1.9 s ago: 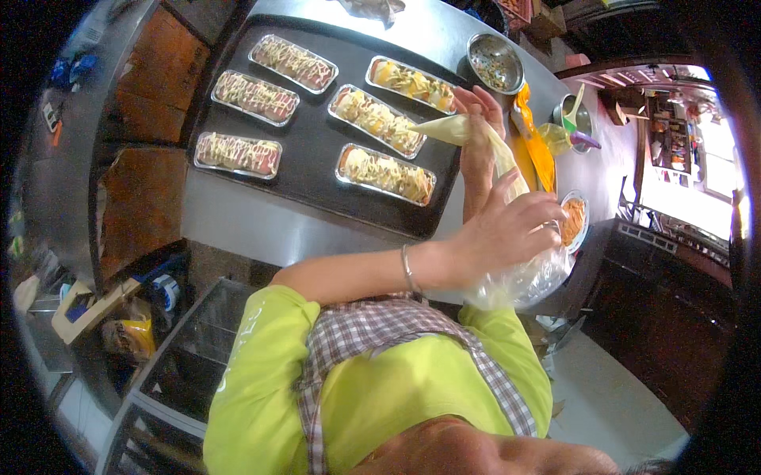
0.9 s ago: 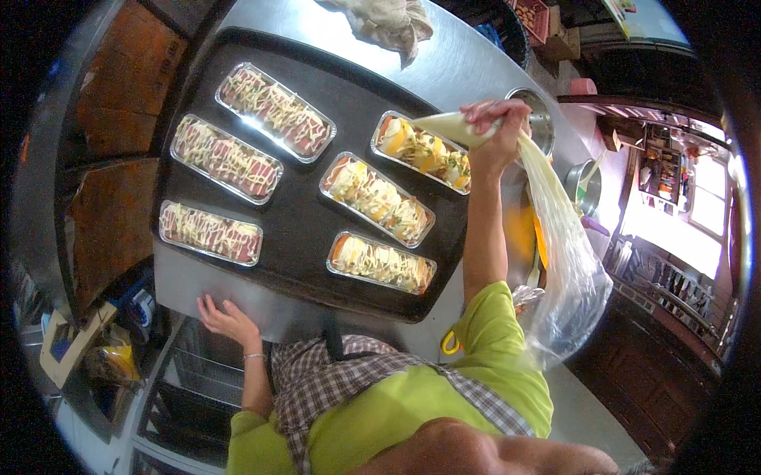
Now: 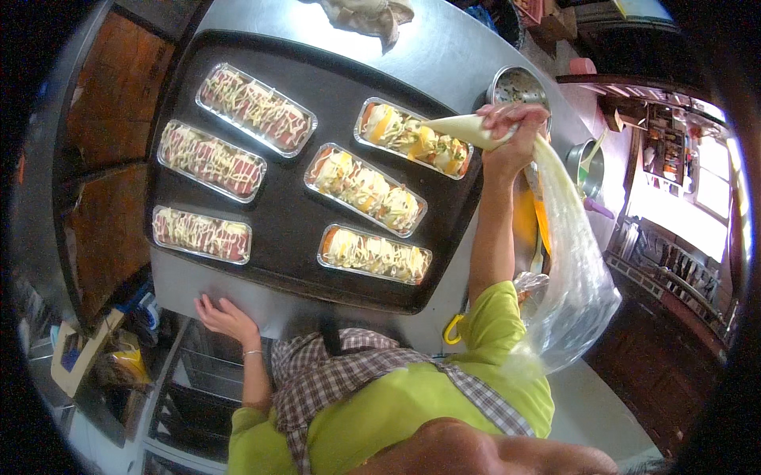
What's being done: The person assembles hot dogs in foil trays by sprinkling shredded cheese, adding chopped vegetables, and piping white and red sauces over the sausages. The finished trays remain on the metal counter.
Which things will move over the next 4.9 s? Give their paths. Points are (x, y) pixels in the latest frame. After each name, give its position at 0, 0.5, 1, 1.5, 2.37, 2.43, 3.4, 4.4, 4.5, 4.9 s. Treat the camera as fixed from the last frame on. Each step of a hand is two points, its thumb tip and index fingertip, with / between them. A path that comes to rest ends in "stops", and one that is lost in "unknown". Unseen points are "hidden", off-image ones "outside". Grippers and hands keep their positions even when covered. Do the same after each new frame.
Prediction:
white sauce piping bag: (499, 133) (507, 159) (529, 155) (526, 179) (544, 167) (537, 158) (499, 205) (199, 255) (182, 253) (113, 265)
left hand: (222, 301)/(204, 297) (221, 300)/(204, 296) (221, 299)/(203, 295) (220, 299)/(203, 295) (220, 298)/(202, 294) (220, 298)/(202, 294) (277, 303)/(244, 290) (117, 323)/(113, 315) (105, 318)/(101, 310) (83, 284)/(73, 260)
right hand: (542, 120)/(511, 120) (551, 139)/(522, 141) (566, 140)/(542, 142) (568, 164)/(543, 165) (585, 160)/(558, 156) (578, 151)/(549, 144) (571, 216)/(552, 222) (159, 319)/(135, 333) (129, 323)/(111, 331) (65, 306)/(67, 305)

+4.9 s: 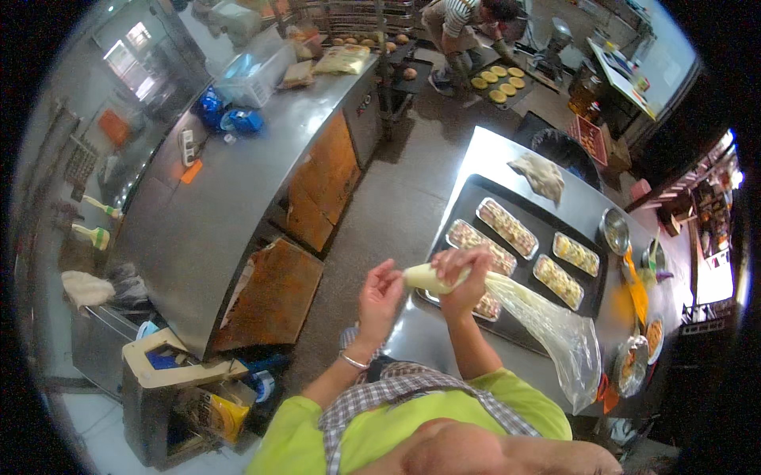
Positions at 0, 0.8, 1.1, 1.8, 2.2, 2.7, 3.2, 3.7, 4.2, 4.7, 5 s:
white sauce piping bag: (447, 278) (280, 181) (224, 146) stops
red sauce piping bag: hidden (293, 36) (293, 36) (306, 33) (299, 24) (248, 30) (272, 119) (339, 209) (446, 325) (522, 316) (538, 303)
left hand: (400, 282)/(392, 263) (235, 210)/(235, 207) (226, 197)/(226, 198) (272, 147)/(272, 149) (270, 143)/(270, 143) (273, 63)/(259, 55) (292, 122)/(298, 125) (363, 226)/(375, 223) (487, 255)/(482, 276) (501, 330)/(517, 305) (485, 286)/(487, 265)
right hand: (490, 254)/(461, 264) (264, 159)/(265, 165) (253, 111)/(260, 110) (313, 33)/(317, 27) (311, 10)/(311, 11) (260, 28)/(261, 29) (284, 165)/(292, 156) (375, 213)/(379, 205) (427, 310)/(440, 282) (538, 308)/(538, 297) (563, 299)/(556, 292)

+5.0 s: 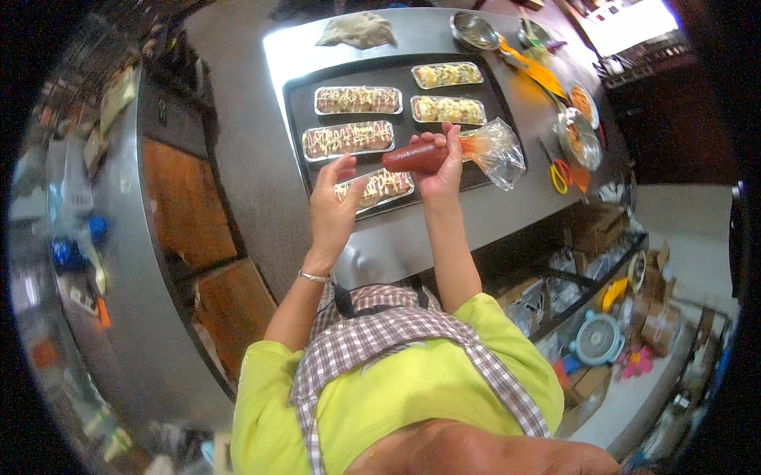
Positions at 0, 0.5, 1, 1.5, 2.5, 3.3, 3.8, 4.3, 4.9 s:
red sauce piping bag: (433, 156) (470, 117) (430, 127) (332, 181) (307, 184) (327, 167) (341, 176) (358, 167) (376, 168)
left hand: (364, 179)/(350, 158) (405, 164)/(392, 149) (373, 177)/(360, 173) (328, 254)/(310, 254) (334, 251)/(313, 251) (336, 252)/(313, 251) (335, 253)/(313, 252) stops
right hand: (460, 129)/(447, 127) (458, 97)/(445, 100) (435, 94)/(423, 101) (367, 134)/(355, 148) (340, 144)/(335, 156) (358, 126)/(351, 140) (370, 138)/(362, 153) (384, 133)/(373, 149) (400, 130)/(387, 147)

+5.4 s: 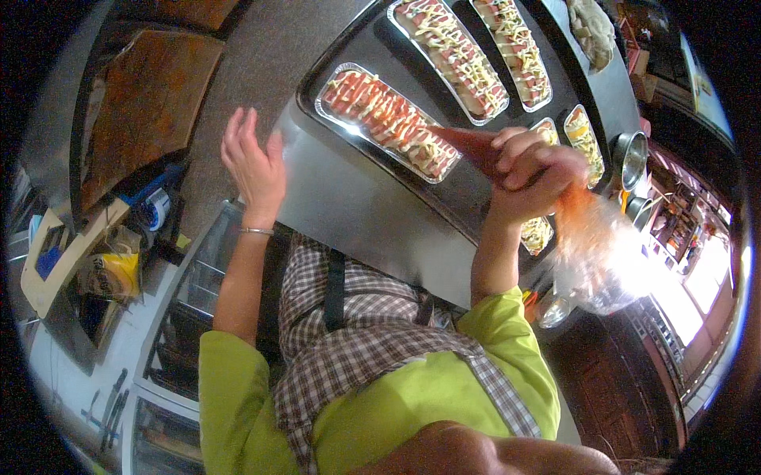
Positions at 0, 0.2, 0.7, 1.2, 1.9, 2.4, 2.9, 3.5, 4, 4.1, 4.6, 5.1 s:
red sauce piping bag: (511, 162) (498, 182) (532, 179) (538, 198) (542, 207) (566, 128) (513, 8) (536, 23) (538, 44) (559, 44) (564, 66) (559, 88)
right hand: (579, 183)/(539, 156) (571, 198)/(530, 175) (593, 211)/(556, 182) (597, 223)/(565, 197) (594, 230)/(566, 207) (628, 152)/(614, 134) (583, 13)/outside (617, 44)/(577, 20) (619, 67)/(578, 40) (629, 71)/(594, 44) (628, 91)/(592, 65) (625, 111)/(589, 87)

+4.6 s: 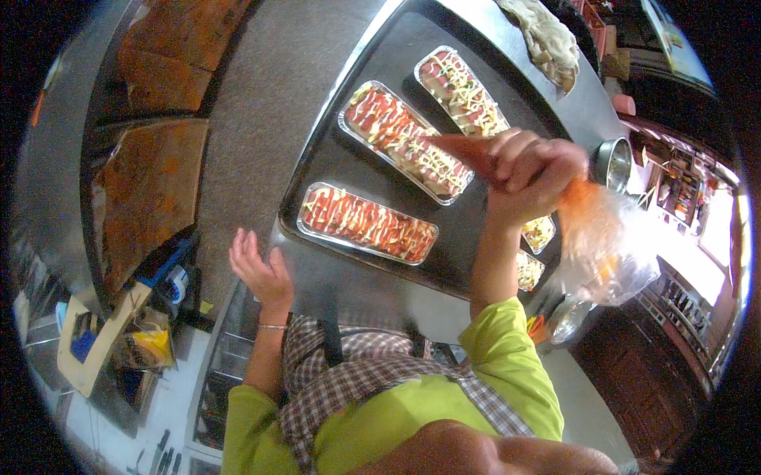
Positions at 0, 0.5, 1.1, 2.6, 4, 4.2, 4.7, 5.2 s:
red sauce piping bag: (509, 163) (505, 189) (527, 205) (544, 229) (563, 84) (551, 100) (566, 107) (579, 123)
right hand: (582, 172)/(540, 150) (578, 195)/(538, 177) (594, 214)/(560, 197) (596, 228)/(571, 217) (619, 84)/(586, 68) (612, 100)/(579, 81) (618, 102)/(590, 93) (629, 125)/(602, 111)

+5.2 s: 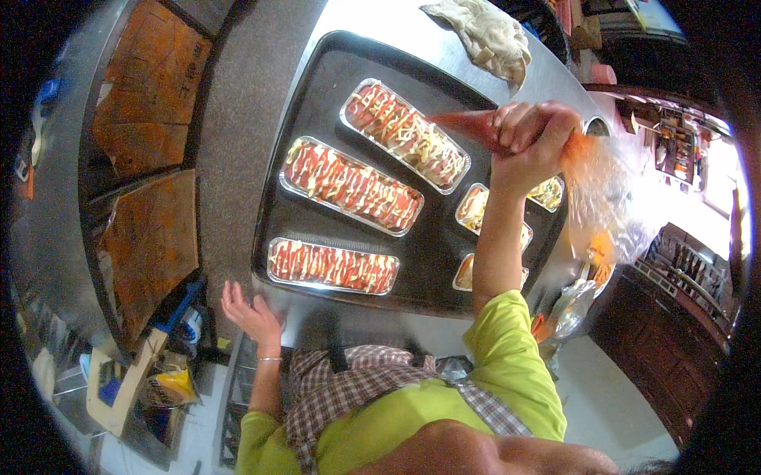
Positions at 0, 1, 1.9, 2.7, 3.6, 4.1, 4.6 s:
red sauce piping bag: (509, 132) (520, 153) (522, 183) (525, 201) (546, 183) (544, 239) (542, 244)
right hand: (571, 118)/(536, 110) (576, 140)/(550, 130) (572, 175)/(542, 163) (566, 192)/(541, 181) (594, 174)/(571, 166) (588, 238)/(564, 226) (581, 239)/(557, 229)

